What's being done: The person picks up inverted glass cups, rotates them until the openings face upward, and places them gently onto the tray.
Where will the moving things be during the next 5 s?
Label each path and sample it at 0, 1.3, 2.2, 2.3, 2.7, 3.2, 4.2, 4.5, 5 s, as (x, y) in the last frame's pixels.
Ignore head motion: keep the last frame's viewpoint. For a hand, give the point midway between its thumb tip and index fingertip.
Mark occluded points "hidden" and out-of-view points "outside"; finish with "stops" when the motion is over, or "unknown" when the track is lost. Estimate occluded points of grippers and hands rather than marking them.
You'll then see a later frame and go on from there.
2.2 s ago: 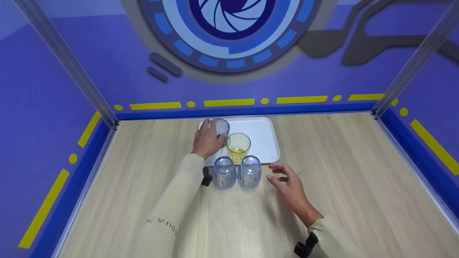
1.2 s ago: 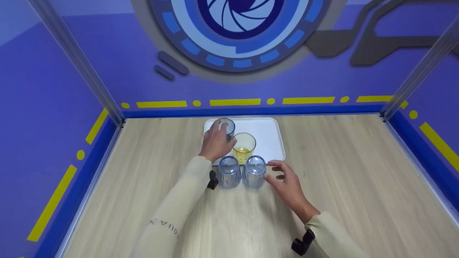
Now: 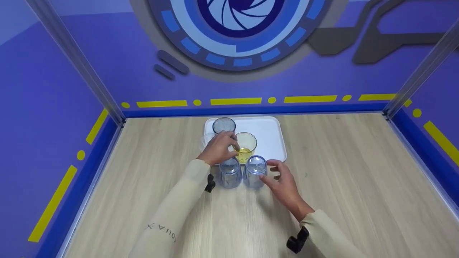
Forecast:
left hand: (241, 155) (239, 152) (238, 157) (238, 158) (238, 161) (238, 164) (244, 165) (247, 167) (252, 168)
right hand: (265, 171) (263, 169) (260, 168) (259, 168) (258, 167) (257, 167) (264, 164) (267, 163) (269, 162)

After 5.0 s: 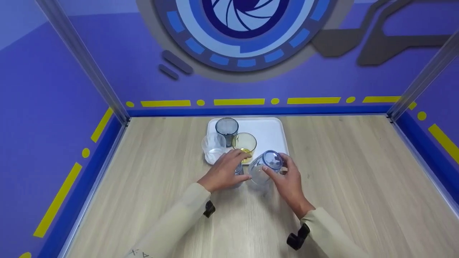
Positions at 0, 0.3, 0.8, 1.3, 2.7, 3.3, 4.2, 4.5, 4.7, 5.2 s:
light blue glass cup: (265, 168) (266, 166) (268, 163) (269, 162) (274, 158) (275, 157) (276, 157) (277, 156) (276, 155) (274, 149)
left hand: (254, 169) (256, 169) (258, 167) (258, 168) (265, 161) (267, 160) (271, 159) (272, 158) (272, 157) (270, 151)
right hand: (272, 162) (274, 162) (279, 159) (281, 158) (291, 157) (292, 159) (294, 158) stops

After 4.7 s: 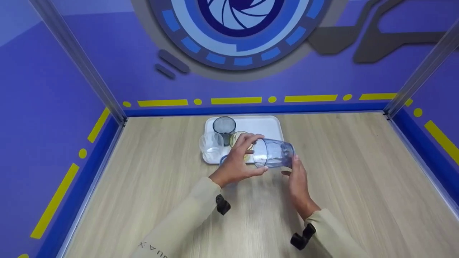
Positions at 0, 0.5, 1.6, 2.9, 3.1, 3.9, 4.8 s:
light blue glass cup: (273, 153) (271, 147) (270, 137) (268, 129) (267, 129) stops
left hand: (269, 155) (267, 149) (269, 138) (272, 131) stops
right hand: (293, 157) (293, 157) (292, 162) (280, 166) (280, 166) (281, 169) (282, 171)

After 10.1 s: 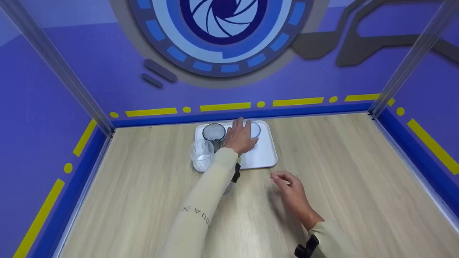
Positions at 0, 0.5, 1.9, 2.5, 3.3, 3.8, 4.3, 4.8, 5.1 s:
pale gray glass cup: (229, 188) (229, 188) (229, 188) (229, 188) (229, 188) (229, 188) (223, 181) stops
left hand: (256, 132) (257, 132) (246, 144) (240, 150) (231, 161) (230, 166) (231, 170) stops
right hand: (274, 178) (273, 176) (266, 174) (260, 176) (259, 176) (257, 176) (261, 177) stops

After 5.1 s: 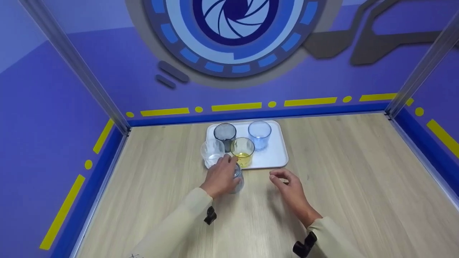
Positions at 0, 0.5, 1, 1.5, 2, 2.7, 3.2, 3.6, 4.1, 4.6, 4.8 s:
left hand: (242, 170) (242, 171) (244, 171) (243, 170) (242, 169) (240, 170) (238, 172) (235, 172) (233, 172) (234, 175) (235, 176)
right hand: (273, 177) (273, 177) (272, 177) (270, 177) (267, 178) (265, 180) (265, 182) (264, 183) (263, 185) (259, 185) (259, 186)

